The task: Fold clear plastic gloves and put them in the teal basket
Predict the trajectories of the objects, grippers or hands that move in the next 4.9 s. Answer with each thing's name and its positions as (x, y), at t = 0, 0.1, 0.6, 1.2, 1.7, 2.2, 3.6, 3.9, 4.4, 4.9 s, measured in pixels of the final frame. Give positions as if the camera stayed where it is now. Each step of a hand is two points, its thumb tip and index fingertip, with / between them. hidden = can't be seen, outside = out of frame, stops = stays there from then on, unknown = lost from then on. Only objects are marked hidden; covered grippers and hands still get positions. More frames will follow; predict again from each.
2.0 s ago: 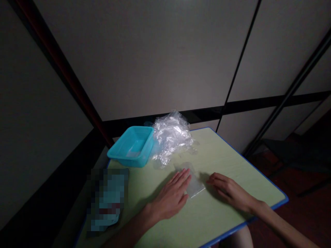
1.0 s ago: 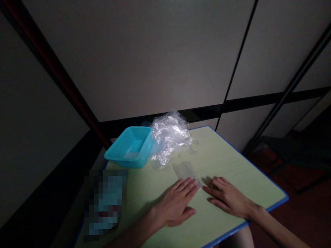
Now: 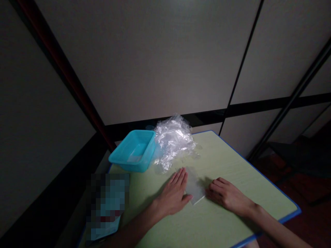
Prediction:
folded clear plastic glove: (194, 187) (194, 187) (192, 186) (193, 181) (189, 176) (186, 178) (188, 180) (188, 181) (192, 178) (191, 175)
left hand: (190, 197)/(188, 175) (190, 198)/(188, 175) (195, 211)/(194, 193) (187, 190)/(191, 197) (181, 183)/(177, 168) (183, 182)/(177, 167) (189, 196)/(191, 178) (188, 196)/(191, 178) (192, 189)/(194, 170) (199, 192)/(203, 176)
right hand: (209, 194)/(210, 196) (208, 195)/(210, 198) (206, 197)/(206, 199) (200, 182)/(201, 186) (193, 171)/(192, 167) (188, 195)/(184, 172) (190, 198)/(184, 173) (189, 198)/(184, 174) (204, 180)/(202, 161) (204, 181)/(202, 161)

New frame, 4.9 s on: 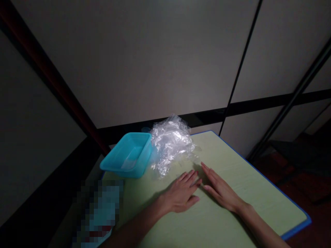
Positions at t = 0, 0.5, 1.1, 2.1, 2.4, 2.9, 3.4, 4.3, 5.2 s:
folded clear plastic glove: (190, 181) (191, 183) (187, 186) (181, 183) (183, 181) (183, 179) (178, 166) hidden (130, 164)
left hand: (199, 200)/(203, 182) (195, 188)/(197, 169) (182, 199)/(187, 180) (178, 182)/(178, 175) (177, 182)/(177, 177) (179, 184)/(177, 172) (147, 174)/(152, 161) (142, 183)/(147, 172) (142, 184)/(148, 171)
right hand: (204, 187)/(202, 166) (206, 183)/(203, 165) (196, 186)/(198, 190) (187, 179)/(184, 175) (187, 179)/(185, 174) (186, 181)/(185, 172) (185, 167)/(183, 159) unknown

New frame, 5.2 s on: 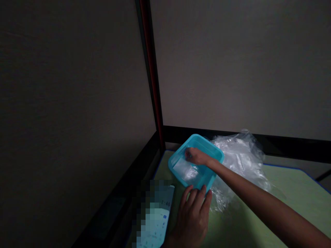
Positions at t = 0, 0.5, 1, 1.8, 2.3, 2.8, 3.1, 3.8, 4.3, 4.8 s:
folded clear plastic glove: (187, 169) (186, 169) (187, 167) (189, 160) (188, 157) (186, 160) (190, 159) stops
left hand: (205, 207)/(212, 193) (204, 205)/(211, 192) (205, 205)/(211, 192) (203, 204)/(211, 191) (202, 205)/(211, 191) (198, 201)/(206, 184) (201, 202)/(206, 184) outside (221, 239)/(222, 243) (234, 218)/(242, 225)
right hand: (186, 160)/(185, 159) (180, 160)/(180, 158) (191, 163)/(191, 158) (186, 171)/(188, 167) (185, 171)/(187, 167) (185, 167)/(187, 163) (190, 160)/(188, 158) (190, 224)/(170, 208) (241, 242)/(232, 243) (237, 172)/(235, 172)

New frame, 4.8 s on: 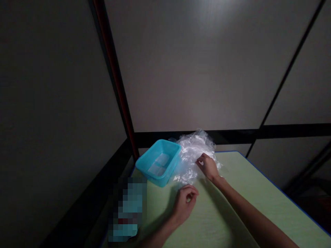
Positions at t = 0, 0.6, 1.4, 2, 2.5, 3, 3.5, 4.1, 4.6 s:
clear plastic glove: (195, 163) (209, 195) (219, 208) (220, 211) (232, 231) (240, 234) (240, 237) (236, 239) (237, 240)
left hand: (195, 195)/(199, 198) (193, 185)/(189, 177) (204, 194)/(198, 185) (195, 189)/(190, 177) outside/(232, 229) outside outside (230, 238)/(218, 207) (216, 243)/(212, 206)
right hand: (197, 161)/(196, 162) (224, 224)/(222, 227) (224, 186)/(219, 167) (252, 224)/(251, 198) (270, 232)/(278, 213) (218, 237)/(206, 212) (228, 198)/(221, 181) (215, 205)/(203, 191) (226, 198)/(217, 180)

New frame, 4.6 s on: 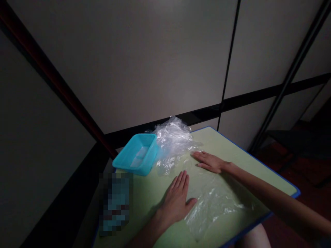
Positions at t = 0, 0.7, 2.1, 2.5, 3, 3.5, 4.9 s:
clear plastic glove: (208, 194) (204, 187) (211, 177) (202, 180) (200, 154) (197, 169) (202, 179)
left hand: (193, 202)/(188, 177) (217, 217)/(207, 183) (184, 198)/(188, 201) (179, 173)/(177, 177) (178, 157)/(178, 158) (179, 189)/(183, 191) (214, 204)/(206, 175)
right hand: (198, 167)/(191, 156) (215, 192)/(210, 174) (236, 165)/(228, 160) (219, 141)/(216, 134) (214, 130)/(213, 125) (226, 175)/(222, 176) (236, 170)/(229, 162)

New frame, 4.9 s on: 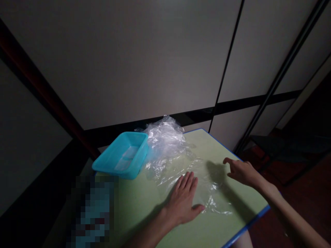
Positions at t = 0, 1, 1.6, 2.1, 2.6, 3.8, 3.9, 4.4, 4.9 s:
clear plastic glove: (194, 183) (199, 191) (200, 197) (198, 198) (199, 196) stops
left hand: (206, 209)/(198, 179) (197, 217)/(191, 184) (196, 202)/(186, 177) (181, 208)/(175, 181) (182, 207)/(175, 180) (192, 200)/(186, 176) (192, 202)/(186, 176) (224, 205)/(212, 177) (194, 217)/(190, 187)
right hand: (227, 173)/(220, 166) (211, 185)/(210, 168) (191, 175)/(185, 163) (198, 166)/(192, 155) (205, 173)/(200, 159) (218, 210)/(216, 182) (221, 211)/(219, 184) stops

